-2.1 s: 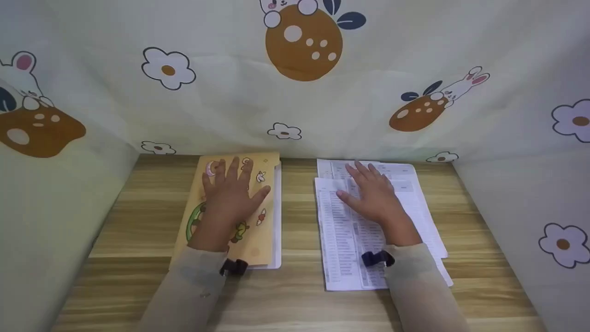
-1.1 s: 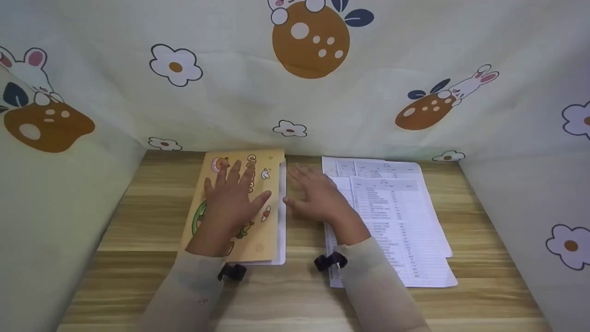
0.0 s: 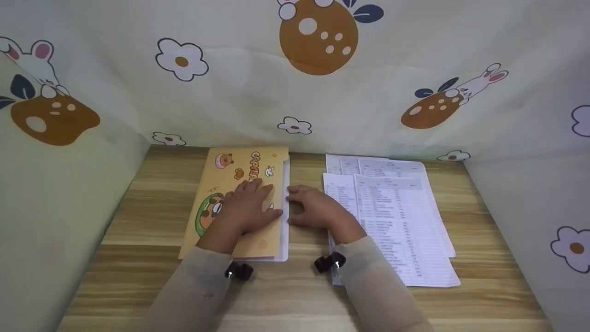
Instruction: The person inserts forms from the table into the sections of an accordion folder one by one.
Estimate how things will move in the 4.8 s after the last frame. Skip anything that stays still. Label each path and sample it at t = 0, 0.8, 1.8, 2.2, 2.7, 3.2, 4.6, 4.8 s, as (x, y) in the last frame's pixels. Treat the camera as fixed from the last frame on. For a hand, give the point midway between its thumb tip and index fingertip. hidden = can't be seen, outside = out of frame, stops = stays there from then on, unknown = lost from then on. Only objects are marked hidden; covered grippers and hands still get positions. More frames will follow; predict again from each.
left hand: (273, 200) (279, 208) (283, 208) (283, 201) (282, 198) (283, 193) (252, 160) (248, 157)

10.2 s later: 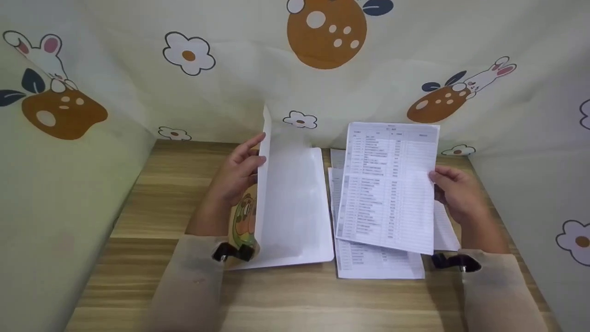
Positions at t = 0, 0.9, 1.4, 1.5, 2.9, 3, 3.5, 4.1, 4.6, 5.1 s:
orange cartoon accordion folder: (275, 203) (274, 204) (269, 205) (269, 204) (260, 212) stops
white printed form: (389, 184) (371, 171) (338, 166) (335, 168) (316, 176) (316, 177) (306, 181) (293, 184) (290, 186) (288, 189)
left hand: (260, 148) (262, 149) (265, 151) (266, 150) (270, 152) stops
right hand: (423, 174) (408, 152) (380, 143) (377, 142) (350, 143) (350, 143) (334, 148) (310, 161) (301, 162) (300, 165)

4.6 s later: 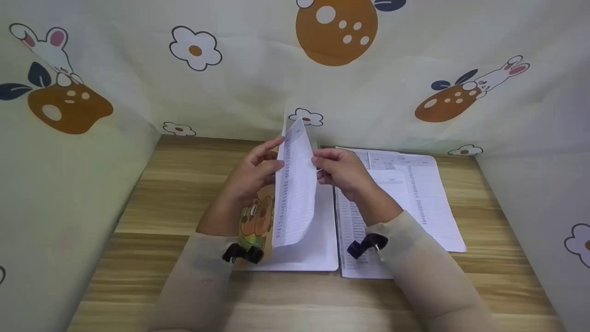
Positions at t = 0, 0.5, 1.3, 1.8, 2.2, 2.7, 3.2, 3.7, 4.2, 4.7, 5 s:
white printed form: (358, 224) (358, 224) (358, 224) (358, 224) (358, 224) (358, 224) (380, 220) (384, 218) (394, 208) (407, 198) (406, 190)
right hand: (307, 160) (305, 163) (368, 168) (407, 181) (413, 191) (407, 204) (405, 212) (408, 206) (416, 198) (433, 186) (434, 180)

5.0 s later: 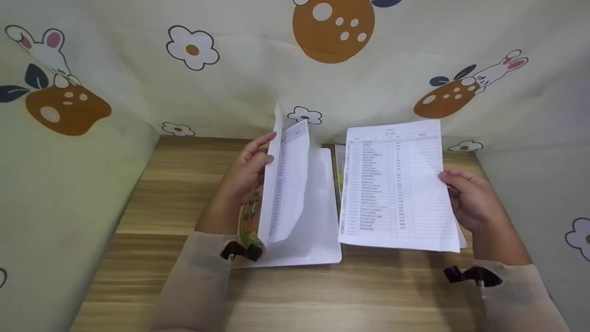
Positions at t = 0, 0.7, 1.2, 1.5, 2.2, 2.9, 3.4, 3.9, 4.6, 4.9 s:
white printed form: (396, 184) (377, 177) (359, 180) (351, 183) (342, 186) (329, 187) (324, 189) (320, 191) (317, 194) (316, 195)
right hand: (433, 176) (416, 166) (400, 165) (390, 167) (373, 164) (351, 166) (337, 172) (325, 176) (319, 180) (329, 178)

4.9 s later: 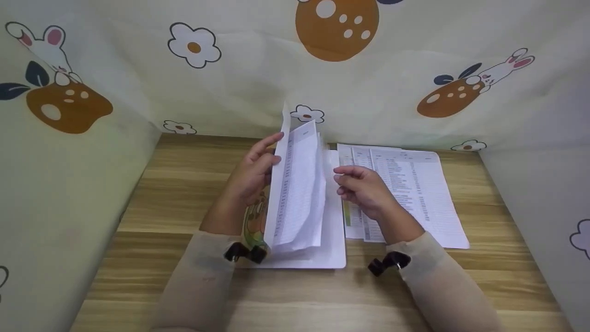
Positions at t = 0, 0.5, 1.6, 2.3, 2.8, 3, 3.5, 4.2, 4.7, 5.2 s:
white printed form: (419, 196) (419, 196) (419, 196) (416, 195) (415, 197) (417, 196) (416, 196) (418, 191) (410, 184) (396, 181)
right hand: (331, 177) (380, 176) (445, 178) (437, 188) (443, 189) (445, 189) (446, 187) (449, 184) (442, 179) (428, 174)

